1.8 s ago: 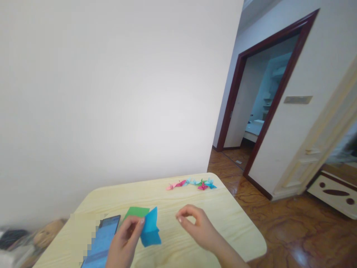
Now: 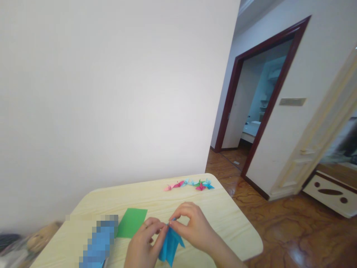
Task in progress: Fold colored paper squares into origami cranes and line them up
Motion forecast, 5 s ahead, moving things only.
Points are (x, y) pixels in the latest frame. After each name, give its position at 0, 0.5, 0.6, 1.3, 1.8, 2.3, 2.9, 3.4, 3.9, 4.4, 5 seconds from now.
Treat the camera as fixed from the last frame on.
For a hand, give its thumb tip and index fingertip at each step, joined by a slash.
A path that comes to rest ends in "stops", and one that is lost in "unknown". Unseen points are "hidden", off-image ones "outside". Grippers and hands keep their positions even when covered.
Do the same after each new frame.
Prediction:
blue folded origami paper: (171, 243) (170, 238) (175, 242) (177, 233) (173, 229) (171, 239) (169, 228) (161, 230) (164, 238) (169, 228) (166, 231)
left hand: (168, 229)/(170, 229) (166, 228)/(170, 225) (164, 231)/(170, 222) (166, 237)/(170, 233) (167, 233)/(168, 229) (167, 233)/(169, 234) (162, 234)/(163, 227) (156, 231)/(156, 228) (158, 231)/(158, 222) (163, 235)/(164, 229) (158, 232)/(163, 235)
right hand: (171, 223)/(171, 224) (173, 210)/(170, 217) (173, 208)/(170, 215) (173, 219)/(172, 223) (173, 231)/(171, 225) (171, 232)/(171, 227) (178, 219)/(178, 224) (184, 210)/(181, 219) (173, 225)/(172, 220) (177, 223)/(175, 223) (179, 221)/(175, 214)

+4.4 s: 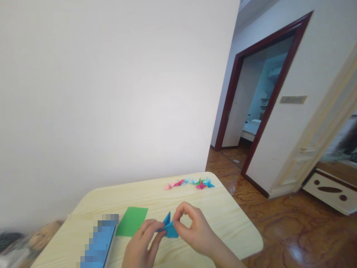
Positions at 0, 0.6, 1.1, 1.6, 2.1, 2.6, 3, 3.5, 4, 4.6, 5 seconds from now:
blue folded origami paper: (169, 227) (167, 230) (168, 245) (167, 247) (170, 248) (160, 229) (162, 215) (166, 215) (170, 241) (168, 247) (168, 255)
left hand: (163, 233)/(165, 228) (159, 231)/(163, 234) (162, 233)/(162, 221) (164, 234)/(167, 235) (165, 231)/(167, 234) (156, 221)/(154, 218) (160, 225)/(158, 215) (161, 222)/(163, 220) (166, 227)/(167, 228) (167, 228)/(166, 238) (170, 232)/(164, 246)
right hand: (178, 222)/(176, 222) (179, 220)/(175, 213) (176, 231)/(173, 223) (173, 231)/(170, 228) (175, 223)/(175, 225) (165, 234)/(163, 228) (165, 223)/(160, 224) (165, 226)/(163, 230) (167, 222)/(166, 221) (172, 213)/(174, 216) (172, 230)/(170, 228)

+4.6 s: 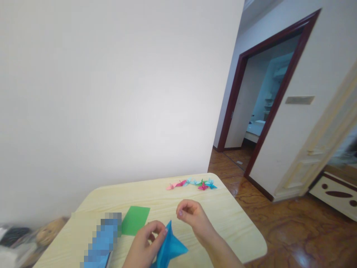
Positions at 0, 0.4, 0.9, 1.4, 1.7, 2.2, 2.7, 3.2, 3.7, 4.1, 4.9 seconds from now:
blue folded origami paper: (170, 246) (170, 255) (164, 245) (161, 221) (163, 224) (165, 229) (167, 228) (164, 228) (161, 223) (161, 223) (165, 234)
left hand: (169, 228)/(167, 238) (172, 232)/(166, 245) (166, 224)/(160, 238) (156, 217)/(154, 218) (159, 230)/(163, 218) (164, 235)/(163, 227) (161, 233)/(162, 225) (158, 233)/(161, 228) (157, 230)/(162, 227) (157, 229)/(160, 229) (159, 234)/(161, 230)
right hand: (174, 213)/(176, 216) (174, 230)/(172, 228) (176, 212)/(175, 215) (165, 233)/(162, 233) (173, 226)/(169, 227) (175, 228)/(168, 229) (171, 228)/(166, 219) (169, 229)/(167, 223) (168, 229)/(168, 226) (166, 232)/(169, 228) (165, 240)/(161, 226)

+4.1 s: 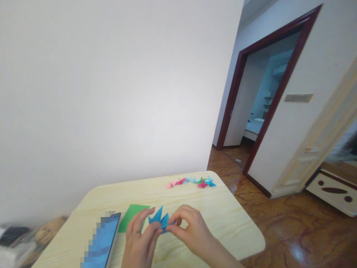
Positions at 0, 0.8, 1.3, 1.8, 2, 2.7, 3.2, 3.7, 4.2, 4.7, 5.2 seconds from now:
blue folded origami paper: (160, 221) (164, 233) (164, 225) (165, 222) (165, 221) (167, 227) (157, 236) (155, 219) (156, 213) (160, 220) (165, 237)
left hand: (157, 227)/(160, 228) (158, 232)/(160, 228) (159, 231)/(157, 220) (158, 231)/(160, 226) (158, 231)/(160, 226) (161, 234)/(161, 235) (151, 230)/(149, 233) (149, 219)/(147, 216) (154, 222)/(151, 218) (158, 221)/(158, 220) (162, 225)/(163, 229)
right hand: (166, 230)/(169, 227) (164, 239)/(160, 224) (165, 232)/(165, 228) (165, 233)/(160, 230) (164, 232)/(161, 233) (170, 230)/(166, 230) (181, 207)/(182, 213) (161, 230)/(158, 228) (160, 222)/(157, 224) (160, 227)/(155, 230) (162, 224)/(162, 215)

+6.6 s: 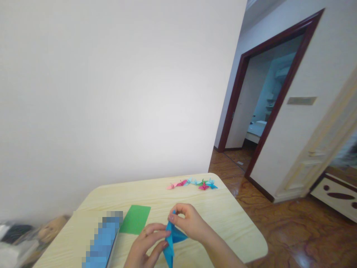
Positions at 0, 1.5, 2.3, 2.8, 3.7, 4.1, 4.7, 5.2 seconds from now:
blue folded origami paper: (172, 236) (168, 232) (166, 235) (170, 230) (162, 226) (167, 225) stops
left hand: (166, 242)/(170, 235) (163, 230)/(163, 228) (163, 227)/(164, 226) (166, 229)/(166, 228) (155, 221)/(156, 220) (162, 223)/(161, 221) (168, 226)/(164, 219) (168, 230)/(166, 221)
right hand: (169, 216)/(168, 220) (174, 223)/(173, 225) (175, 222)/(171, 209) (175, 225)/(170, 214) (178, 207)/(179, 204) (170, 226)/(173, 221) (172, 223)/(170, 223) (172, 226)/(174, 224)

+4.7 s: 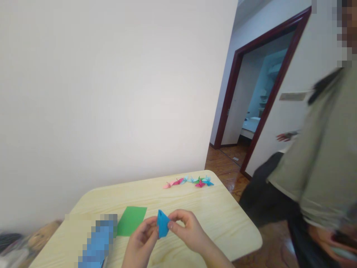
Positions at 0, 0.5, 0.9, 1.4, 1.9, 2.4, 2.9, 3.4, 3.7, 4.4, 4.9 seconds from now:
blue folded origami paper: (162, 224) (163, 222) (163, 226) (161, 230) (160, 232) (161, 231) (167, 220) (168, 218) (168, 219) (167, 217) (169, 223)
left hand: (163, 227)/(160, 220) (163, 231)/(161, 222) (162, 231)/(161, 225) (166, 232)/(164, 225) (160, 228)/(160, 225) (161, 216)/(161, 218) (170, 226)/(168, 225) (171, 227)/(168, 237) (172, 227)/(168, 235) (168, 225)/(164, 223) (166, 227)/(165, 223)

